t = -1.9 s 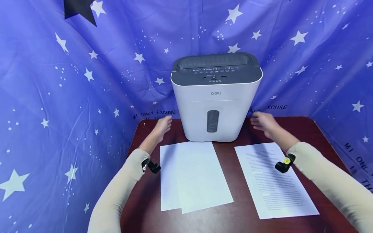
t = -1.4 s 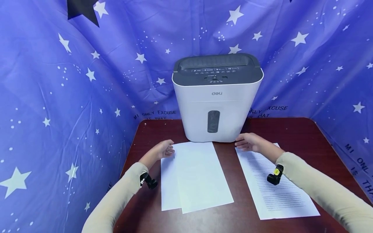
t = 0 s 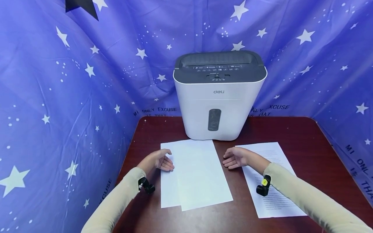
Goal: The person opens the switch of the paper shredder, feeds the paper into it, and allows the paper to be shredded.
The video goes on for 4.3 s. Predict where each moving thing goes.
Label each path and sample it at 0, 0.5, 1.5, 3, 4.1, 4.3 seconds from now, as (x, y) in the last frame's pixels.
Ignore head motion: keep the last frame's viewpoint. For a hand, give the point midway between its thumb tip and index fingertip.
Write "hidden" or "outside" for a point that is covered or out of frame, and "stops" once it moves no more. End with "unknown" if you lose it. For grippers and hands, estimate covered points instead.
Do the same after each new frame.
blank white paper sheet: (202, 173) (202, 173) (202, 173) (203, 172) (208, 129) (210, 119)
left hand: (176, 160) (176, 162) (183, 164) (183, 171) (188, 126) (188, 119)
right hand: (231, 157) (229, 158) (225, 163) (230, 168) (241, 124) (241, 117)

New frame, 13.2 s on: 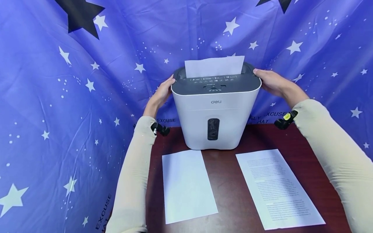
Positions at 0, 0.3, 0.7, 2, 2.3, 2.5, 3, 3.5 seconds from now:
right hand: (257, 70) (256, 70) (256, 71) (256, 72) (254, 71) (256, 70) (256, 70) (263, 78)

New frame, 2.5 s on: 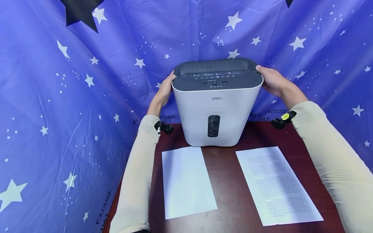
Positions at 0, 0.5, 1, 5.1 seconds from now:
left hand: (180, 72) (180, 72) (174, 91) (249, 176)
right hand: (258, 67) (258, 66) (265, 75) unknown

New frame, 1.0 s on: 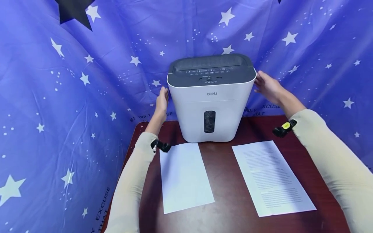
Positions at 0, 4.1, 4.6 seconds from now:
printed paper sheet: (270, 177) (265, 176) (261, 173)
left hand: (170, 88) (245, 170) (242, 168)

